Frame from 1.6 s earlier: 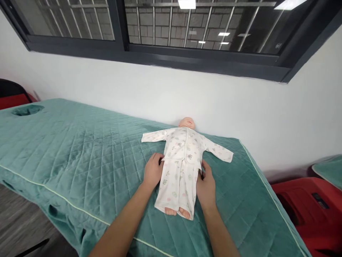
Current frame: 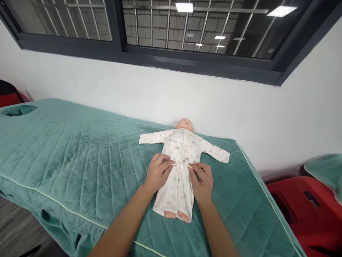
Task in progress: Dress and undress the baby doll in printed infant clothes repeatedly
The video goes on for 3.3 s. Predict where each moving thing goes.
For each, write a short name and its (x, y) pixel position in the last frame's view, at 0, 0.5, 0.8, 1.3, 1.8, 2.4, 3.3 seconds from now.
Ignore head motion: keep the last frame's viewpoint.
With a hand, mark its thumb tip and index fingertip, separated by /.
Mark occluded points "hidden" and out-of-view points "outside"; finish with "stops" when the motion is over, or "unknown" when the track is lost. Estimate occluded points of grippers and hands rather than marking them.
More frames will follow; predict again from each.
left hand: (171, 164)/(175, 163) (166, 161)/(170, 159) (177, 169)/(182, 165) (161, 158)/(164, 156) (170, 217)/(172, 204) (168, 216)/(173, 217) (173, 214)/(178, 213)
right hand: (191, 168)/(188, 166) (192, 170)/(190, 168) (189, 169)/(187, 163) (195, 171)/(192, 167) (183, 217)/(183, 208) (187, 218)/(185, 226) (187, 218)/(185, 220)

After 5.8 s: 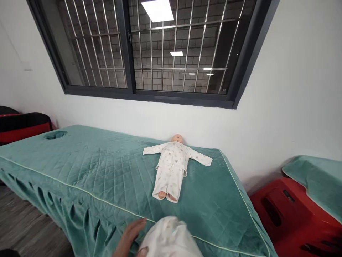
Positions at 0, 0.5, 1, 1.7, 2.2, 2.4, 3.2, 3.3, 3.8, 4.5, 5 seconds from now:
printed baby shirt: (174, 156) (174, 156) (174, 156) (175, 162) (175, 163) (175, 163) (174, 162) stops
white garment with teal print: hidden (220, 188) (234, 194) stops

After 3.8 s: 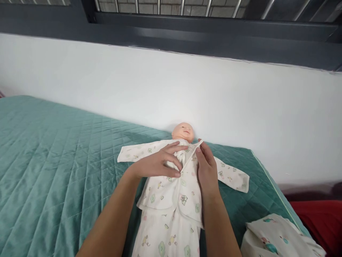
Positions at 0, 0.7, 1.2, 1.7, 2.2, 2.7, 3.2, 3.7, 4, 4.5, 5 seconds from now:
printed baby shirt: (175, 184) (175, 185) (175, 186) (175, 185) (196, 181) (209, 184) (207, 185) (144, 175) (144, 173) stops
left hand: (182, 173)/(182, 174) (178, 174)/(178, 173) (179, 173)/(179, 173) (181, 172)/(178, 173) (164, 139)/(161, 141) (144, 141)/(145, 136) (152, 143)/(154, 141) (142, 146)/(142, 145) stops
right hand: (197, 148)/(198, 141) (196, 151)/(196, 149) (181, 158)/(177, 169) (182, 159)/(179, 172) (200, 151)/(203, 153) (219, 159)/(219, 153) (212, 162)/(206, 154) (215, 159)/(210, 154) (212, 156)/(208, 152) (173, 148)/(169, 142) (149, 151)/(149, 148)

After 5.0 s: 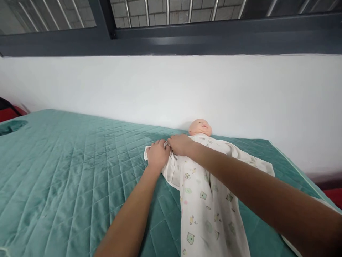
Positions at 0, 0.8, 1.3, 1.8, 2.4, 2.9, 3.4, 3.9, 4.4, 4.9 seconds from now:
baby doll: (203, 154) (214, 158) (208, 159) (208, 159) (208, 159) (200, 156) (191, 153) (187, 151) (183, 148) (183, 152)
printed baby shirt: (172, 170) (176, 171) (175, 170) (175, 172) (164, 167) (172, 170) (232, 179) (233, 178) (232, 175) (235, 179)
left hand: (166, 145)/(166, 143) (160, 151)/(164, 146) (164, 151)/(166, 145) (163, 152)/(166, 143) (205, 151)/(206, 144) (235, 155)/(230, 152) (230, 157)/(230, 154) (229, 154)/(231, 151) (223, 145)/(225, 143) (227, 156)/(229, 149)
right hand: (172, 148)/(171, 146) (183, 144)/(181, 141) (196, 144)/(192, 138) (237, 159)/(232, 149) (242, 156)/(237, 150) (243, 155)/(237, 152) (247, 158)/(243, 155) (248, 157)/(245, 156) (251, 157)/(248, 154) (253, 154)/(248, 151)

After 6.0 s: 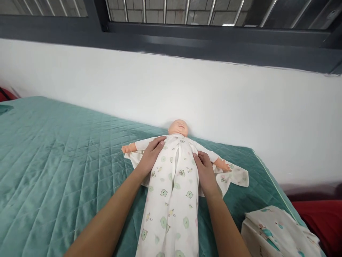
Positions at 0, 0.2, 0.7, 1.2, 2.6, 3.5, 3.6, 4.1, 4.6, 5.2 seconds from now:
baby doll: (177, 154) (177, 154) (177, 154) (177, 154) (177, 154) (177, 154) (178, 155) (178, 154) (176, 162) (176, 162)
printed baby pants: (172, 201) (169, 203) (170, 203) (169, 207) outside outside outside (164, 251) outside outside
left hand: (164, 142)/(167, 138) (169, 147)/(168, 136) (170, 152)/(171, 143) (164, 156)/(174, 156) (147, 190)/(153, 180) (148, 188)/(154, 179) (148, 183)/(156, 175) (147, 184)/(155, 177) (143, 203)/(151, 192) (144, 201)/(152, 197)
right hand: (194, 153)/(194, 153) (194, 154)/(194, 154) (193, 154)/(193, 154) (186, 159)/(188, 149) (182, 177)/(185, 185) (188, 201)/(199, 206) (188, 204)/(193, 198) (184, 193)/(187, 188) (186, 201)/(194, 207) (181, 218)/(187, 224)

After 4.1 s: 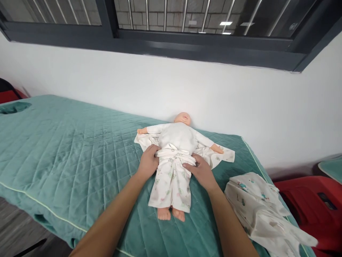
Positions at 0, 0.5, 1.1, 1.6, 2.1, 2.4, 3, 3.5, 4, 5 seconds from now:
printed baby pants: (172, 179) (171, 183) (171, 185) (171, 186) (171, 189) (168, 193) (166, 202) outside hidden hidden
left hand: (155, 158)/(161, 153) (153, 170)/(159, 163) (154, 169)/(160, 166) (153, 179)/(156, 179) (152, 184)/(155, 183) (150, 185)/(155, 183) (158, 224)/(155, 199) (139, 247)/(146, 231) unknown
right hand: (184, 162)/(186, 160) (185, 166)/(191, 170) (182, 175)/(186, 181) (182, 174)/(185, 178) (184, 186)/(186, 194) (168, 224)/(175, 201) (167, 226)/(176, 220) outside/(166, 255) unknown

